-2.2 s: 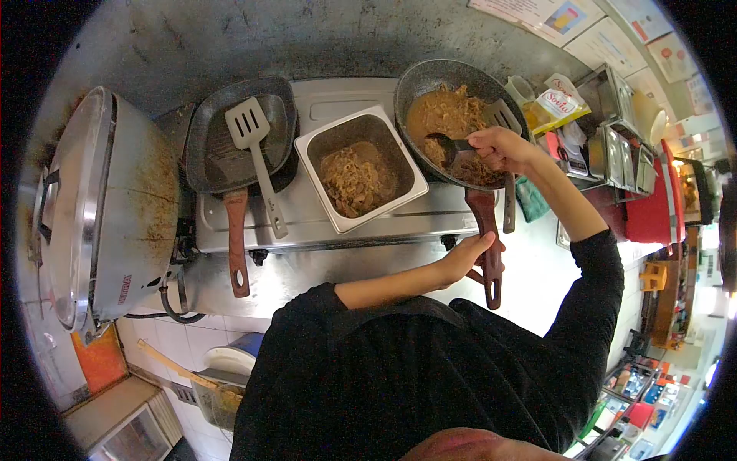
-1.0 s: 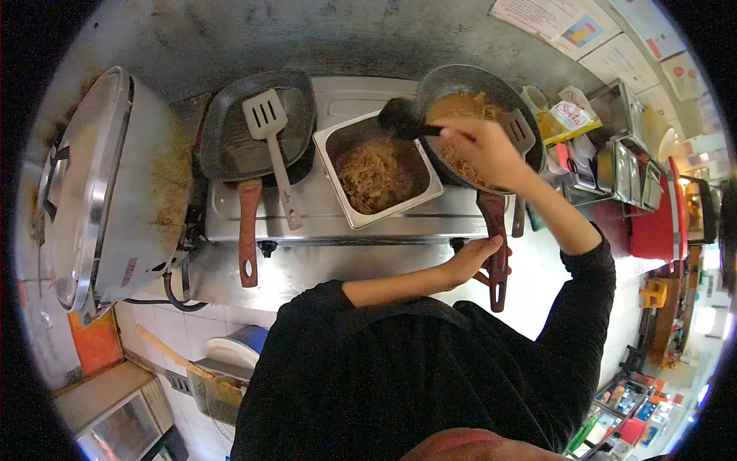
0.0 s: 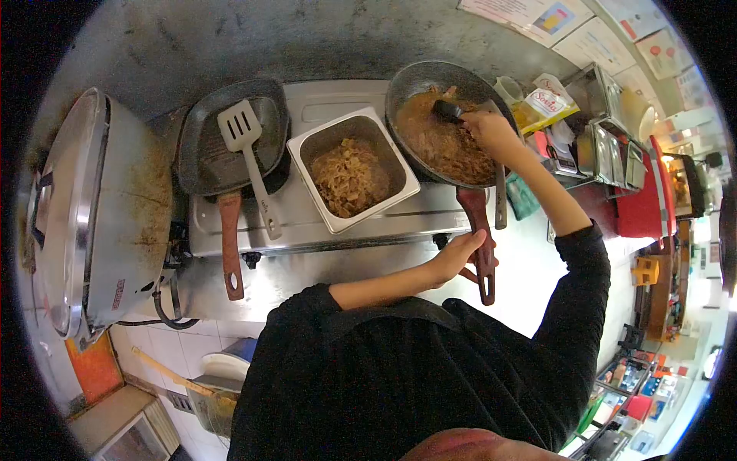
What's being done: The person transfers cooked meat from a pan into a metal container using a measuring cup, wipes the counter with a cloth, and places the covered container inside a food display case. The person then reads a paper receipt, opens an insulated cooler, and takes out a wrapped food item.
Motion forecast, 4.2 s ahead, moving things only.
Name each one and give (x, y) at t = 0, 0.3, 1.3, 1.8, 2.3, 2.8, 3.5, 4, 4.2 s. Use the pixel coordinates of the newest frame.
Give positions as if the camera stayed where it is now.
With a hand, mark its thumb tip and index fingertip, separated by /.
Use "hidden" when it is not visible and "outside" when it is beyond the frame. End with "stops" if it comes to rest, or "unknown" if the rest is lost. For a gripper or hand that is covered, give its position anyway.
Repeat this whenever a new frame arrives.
black measuring cup: (450, 112) (430, 147) (434, 142) (441, 124) (457, 108) (352, 157) (376, 132) (454, 94) (419, 106)
right hand: (469, 127)/(462, 118) (462, 166)/(454, 160) (455, 132)/(453, 141) (469, 119)/(459, 130) (489, 103)/(482, 115) (389, 175)/(376, 163) (409, 127)/(407, 121) (464, 104)/(467, 107) (443, 126)/(435, 117)

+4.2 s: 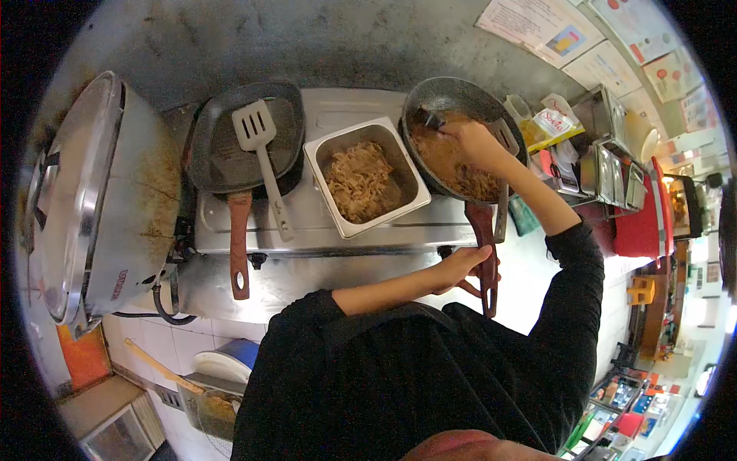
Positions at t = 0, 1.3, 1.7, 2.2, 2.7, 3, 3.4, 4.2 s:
black measuring cup: (433, 120) (463, 154) (458, 126) (433, 128) (452, 162) (460, 136) (447, 173) (440, 154)
right hand: (455, 142)/(448, 132) (492, 146)/(496, 152) (496, 125)/(496, 132) (464, 151)/(464, 145) (464, 161)/(467, 162) (473, 155)/(476, 155) (468, 186)/(463, 180) (461, 151)/(465, 161)

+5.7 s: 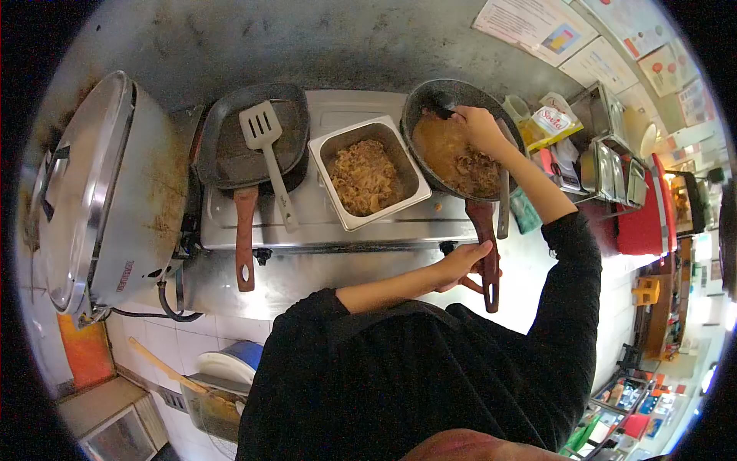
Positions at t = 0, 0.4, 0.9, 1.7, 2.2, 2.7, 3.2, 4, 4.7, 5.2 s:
black measuring cup: (444, 106) (435, 160) (445, 148) (473, 149) (479, 168) (471, 149) (437, 161) (434, 152) (381, 154) (425, 119)
right hand: (455, 116)/(456, 115) (453, 173)/(451, 166) (473, 147)/(470, 152) (494, 160)/(498, 159) (491, 183)/(495, 181) (483, 155)/(490, 157) (444, 168)/(447, 167) (446, 154)/(442, 154) (411, 179)/(402, 167) (459, 126)/(456, 121)

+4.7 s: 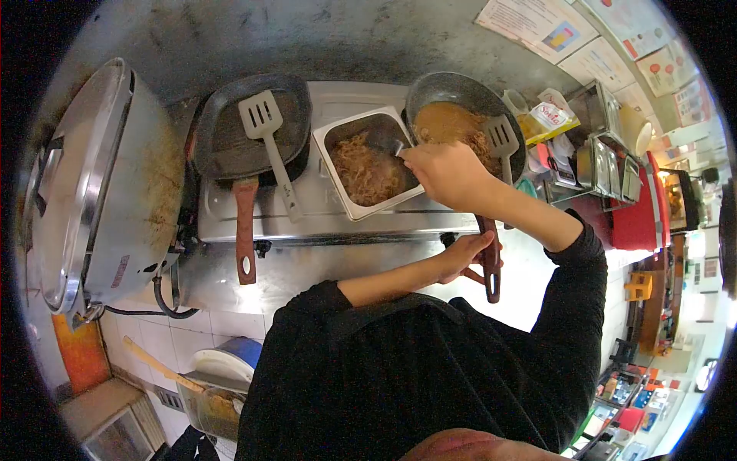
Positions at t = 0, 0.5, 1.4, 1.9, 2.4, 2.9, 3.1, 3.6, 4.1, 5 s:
black measuring cup: (388, 143) (431, 109) (453, 144) (455, 167) (439, 140) (417, 133) (389, 134) (370, 138) (405, 148) (554, 122)
left hand: (490, 231)/(499, 249) (489, 230)/(499, 248) (488, 231)/(496, 249) (488, 230)/(497, 249) (488, 231)/(497, 249) (488, 231)/(498, 249) (488, 230)/(497, 250) (487, 231)/(498, 248) (487, 232)/(489, 242) (504, 175)/(486, 168)
right hand: (418, 168)/(408, 157) (466, 118)/(461, 113) (473, 164)/(474, 158) (460, 157)/(460, 156) (455, 138)/(449, 142) (440, 141)/(433, 132) (420, 161)/(410, 147) (403, 148)/(393, 142) (438, 157)/(425, 148) (576, 136)/(567, 133)

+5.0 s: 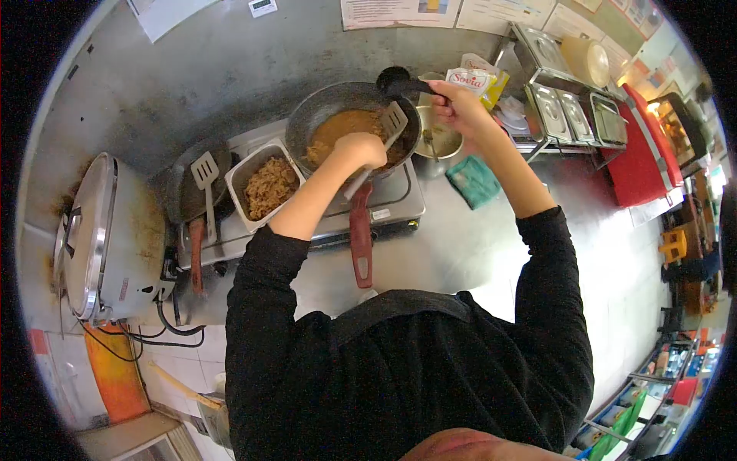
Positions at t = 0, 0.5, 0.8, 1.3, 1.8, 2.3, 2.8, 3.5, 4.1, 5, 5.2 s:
black measuring cup: (401, 83) (378, 111) (383, 133) (358, 157) (353, 140) (355, 116) (286, 139) (334, 113) (355, 120) (354, 161) (355, 155)
gray slotted spatula: (378, 149) (298, 124) (293, 150) (292, 163) (284, 147) (258, 109) (236, 102) (234, 111) (259, 126) (273, 137) (272, 137)
left hand: (382, 158)/(367, 158) (295, 125)/(292, 142) (288, 147)/(284, 160) (284, 161)/(279, 176) (273, 145)/(270, 161) (251, 105)/(253, 123) (236, 95)/(242, 111) (229, 106)/(235, 123) (253, 124)/(254, 142) (266, 132)/(264, 148) (265, 132)/(264, 147)
right hand: (435, 83)/(426, 85) (395, 119)/(398, 118) (400, 143)/(404, 144) (360, 151)/(363, 158) (370, 124)/(371, 129) (385, 108)/(377, 109) (313, 128)/(305, 128) (347, 114)/(345, 113) (376, 131)/(373, 129) (356, 155)/(348, 158) (360, 144)/(354, 150)

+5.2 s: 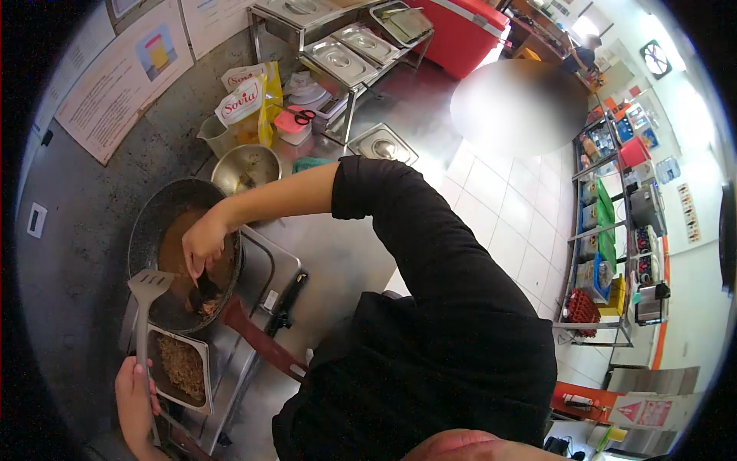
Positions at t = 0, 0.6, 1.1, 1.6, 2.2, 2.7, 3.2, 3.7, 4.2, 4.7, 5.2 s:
black measuring cup: (204, 290) (202, 286) (189, 247) (198, 230) (193, 226) (163, 355) (161, 376) (174, 312) (166, 268) (165, 230) (188, 272)
gray slotted spatula: (142, 346) (141, 343) (136, 345) (140, 342) (133, 354) (112, 362) (115, 364) (120, 346) (122, 333) (115, 330) (129, 334)
left hand: (136, 362)/(147, 368) (134, 357)/(146, 366) (129, 358)/(142, 365) (132, 354)/(145, 363) (128, 356)/(143, 365) (107, 363)/(121, 357) (112, 368)/(126, 362) (117, 348)/(132, 346) (118, 334)/(133, 332) (111, 330)/(126, 327) (125, 333)/(141, 335)
right hand: (197, 279)/(199, 285) (197, 260)/(200, 261) (198, 216)/(197, 218) (210, 200)/(209, 203) (210, 197)/(207, 206) (165, 332)/(165, 332) (174, 360)/(168, 357) (189, 301)/(190, 297) (186, 263)/(183, 258) (184, 225)/(179, 221) (196, 257)/(206, 250)

